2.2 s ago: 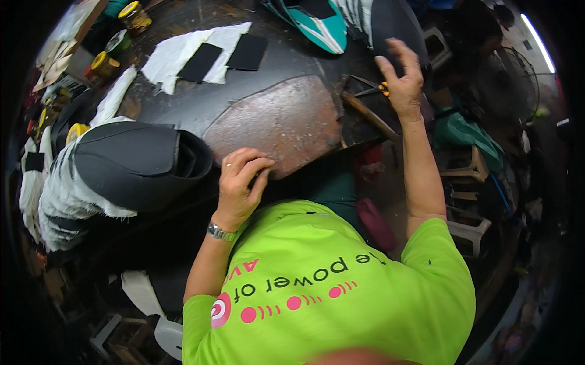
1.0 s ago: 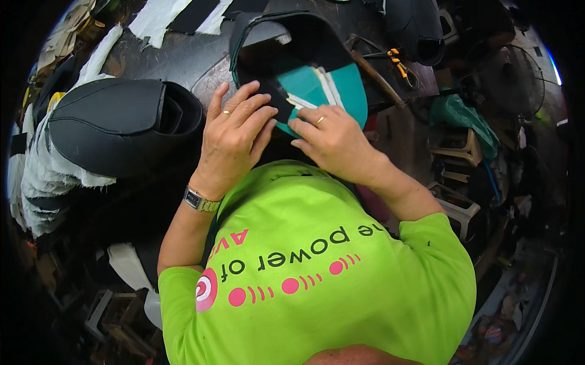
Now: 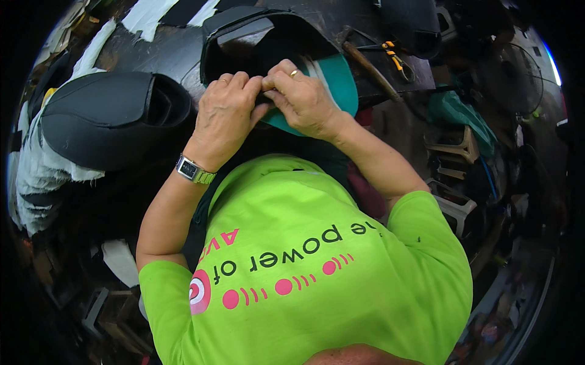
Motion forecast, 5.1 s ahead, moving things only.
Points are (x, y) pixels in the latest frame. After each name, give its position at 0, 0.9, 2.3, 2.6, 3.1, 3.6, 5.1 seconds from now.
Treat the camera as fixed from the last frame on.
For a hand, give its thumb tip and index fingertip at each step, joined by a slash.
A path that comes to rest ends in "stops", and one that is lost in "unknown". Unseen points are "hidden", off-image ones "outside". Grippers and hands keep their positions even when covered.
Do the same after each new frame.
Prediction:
teal and black shoe upper: (279, 62) (285, 86) (276, 85) (278, 75) (290, 38) (278, 55) (261, 111)
orange and black scissors: (389, 49) (386, 53) (375, 56) (382, 65) (404, 75) (342, 111) (353, 118)
left hand: (260, 104)/(257, 86) (252, 111)/(262, 89) (253, 117)/(255, 97) (265, 106)/(263, 85) (280, 71)/(304, 68) (272, 92)/(286, 81) (287, 91)/(283, 89)
right hand: (270, 92)/(269, 85) (388, 71)/(387, 59) (382, 76)/(386, 50) (393, 80)/(392, 57) (405, 106)/(407, 83) (357, 137)/(348, 108) (374, 149)/(358, 109)

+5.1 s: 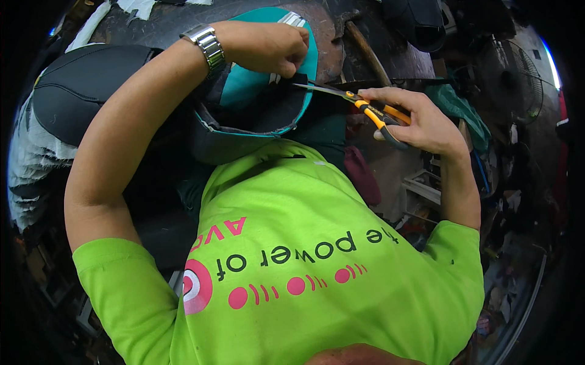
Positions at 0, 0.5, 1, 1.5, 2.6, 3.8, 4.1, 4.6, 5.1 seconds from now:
teal and black shoe upper: (261, 89) (263, 90) (257, 63) (278, 58) (264, 63) (256, 54) (256, 53) (258, 53) (251, 60)
orange and black scissors: (356, 100) (348, 99) (351, 91) (366, 50) (367, 44) (333, 91) (334, 96) (334, 93) (329, 88)
left hand: (288, 70)/(284, 68) (289, 70)/(286, 68) (282, 126)/(295, 90) (290, 116)/(305, 99) (272, 105)/(282, 92) (282, 85)/(288, 75) (280, 82)/(290, 63) (288, 80)/(278, 70) (271, 37)/(257, 27)
right hand: (376, 133)/(361, 92) (376, 122)/(352, 93) (357, 121)/(353, 91) (356, 78)/(365, 49) (359, 73)/(361, 41) (338, 118)/(331, 91) (338, 122)/(332, 95) (338, 120)/(332, 94) (334, 113)/(325, 91)

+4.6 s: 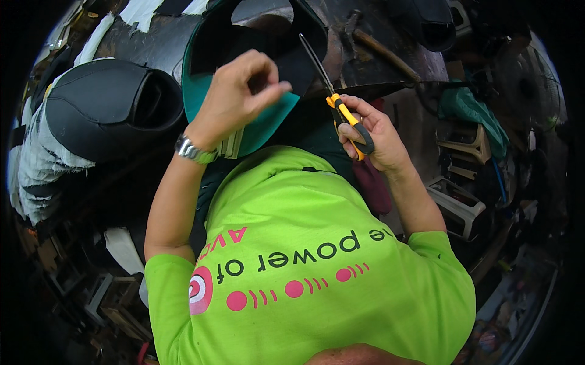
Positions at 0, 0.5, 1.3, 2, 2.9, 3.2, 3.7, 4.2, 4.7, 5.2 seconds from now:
teal and black shoe upper: (251, 62) (249, 68) (251, 61) (250, 71) (247, 66) (244, 67) (243, 70) (250, 74) stops
orange and black scissors: (335, 99) (327, 94) (327, 101) (349, 134) (352, 126) (342, 128) (336, 128) (346, 136) stops
left hand: (283, 88)/(273, 77) (268, 43)/(254, 34) (279, 87)/(286, 75) (279, 75)/(276, 69) (269, 105)/(276, 96) (269, 113)/(276, 104) (270, 119)/(277, 107) (271, 109)/(274, 91) (269, 100)/(276, 82) (274, 98)/(275, 84)
right hand: (337, 128)/(333, 100) (332, 122)/(325, 97) (335, 124)/(327, 104) (377, 153)/(344, 130) (381, 130)/(346, 131) (373, 132)/(337, 131) (374, 130)/(331, 131) (380, 141)/(343, 137) (386, 135)/(341, 135) (394, 127)/(335, 138)

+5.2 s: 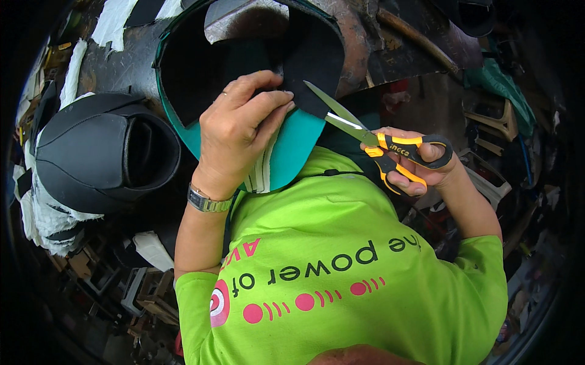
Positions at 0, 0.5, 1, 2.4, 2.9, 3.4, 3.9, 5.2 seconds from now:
teal and black shoe upper: (250, 84) (251, 85) (253, 84) (253, 87) (255, 90) (257, 113) (274, 94) (283, 89)
orange and black scissors: (377, 144) (378, 143) (375, 136) (375, 134) (362, 123) (340, 77) (355, 38) outside
left hand: (286, 107)/(284, 92) (280, 96)/(277, 89) (282, 114)/(285, 105) (294, 119)/(295, 104) (294, 130)/(294, 118) (239, 96)/(252, 79) (296, 33)/(328, 21) (292, 32)/(299, 24)
right hand: (431, 144)/(361, 144) (426, 157)/(368, 137) (422, 144)/(369, 134) (409, 142)/(367, 130) (385, 146)/(359, 119) (315, 124)/(327, 71) (339, 81)/(349, 32) (326, 24)/outside

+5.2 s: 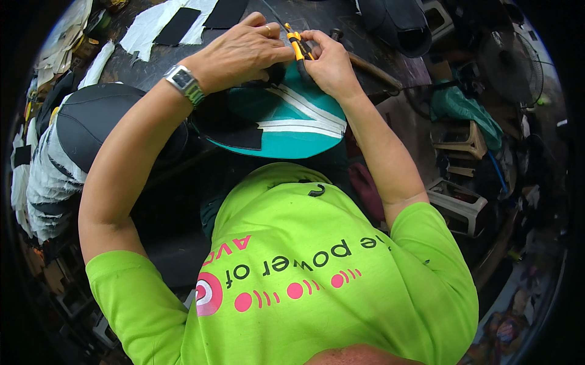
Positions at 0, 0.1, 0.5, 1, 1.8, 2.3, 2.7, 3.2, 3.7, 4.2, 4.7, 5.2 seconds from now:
teal and black shoe upper: (267, 108) (266, 109) (267, 109) (263, 105) (259, 108) (259, 111) (268, 92) (258, 89) (257, 88) (259, 85) (252, 91) (245, 95)
orange and black scissors: (294, 39) (293, 39) (288, 41) (339, 47) (328, 97) (323, 107) (341, 117) (318, 151) (304, 153) (309, 138) (307, 147) (303, 143)
left hand: (276, 66)/(281, 60) (273, 70)/(285, 62) (273, 71)/(274, 70) (264, 71)/(268, 65) (268, 63)/(270, 65) (272, 64)/(272, 63) (282, 64)/(295, 48) (247, 132)/(249, 114) (255, 126)/(247, 103) (251, 114)/(251, 102) (242, 108)/(238, 101) (244, 113)/(240, 105)
right hand: (299, 61)/(300, 38) (299, 61)/(300, 38) (295, 64)/(297, 41) (322, 74)/(338, 38) (352, 117)/(339, 87) (344, 124)/(333, 101) (347, 146)/(342, 115) (331, 171)/(322, 153) (336, 156)/(306, 159) (323, 150)/(309, 144) (335, 151)/(314, 158) (331, 149)/(319, 153)

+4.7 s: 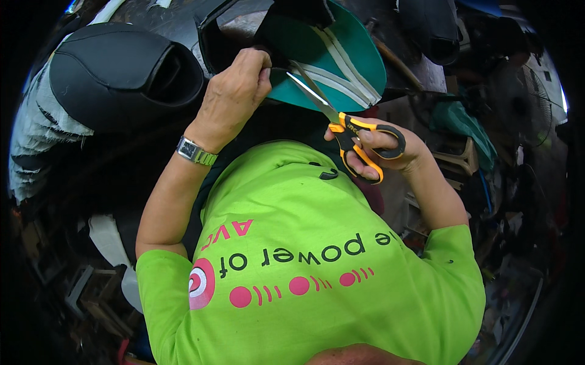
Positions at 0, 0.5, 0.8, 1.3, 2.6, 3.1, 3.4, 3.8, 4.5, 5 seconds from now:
teal and black shoe upper: (292, 50) (285, 52) (284, 53) (289, 49) (288, 25) stops
orange and black scissors: (338, 122) (337, 118) (334, 114) (339, 122) (385, 16) stops
white fabric lining with black patch: hidden hidden hidden hidden outside outside outside (439, 106) (293, 121) (294, 76)
left hand: (265, 71)/(263, 63) (265, 76)/(264, 67) (265, 85)/(265, 75) (260, 86)/(261, 78) (262, 104)/(259, 74) (306, 80)/(301, 63) unknown
right hand: (359, 134)/(331, 138) (355, 131)/(336, 135) (354, 125)/(333, 132) (352, 149)/(335, 133) outside outside outside (412, 49)/(390, 1) (309, 128)/(301, 99) (333, 80)/(329, 65)

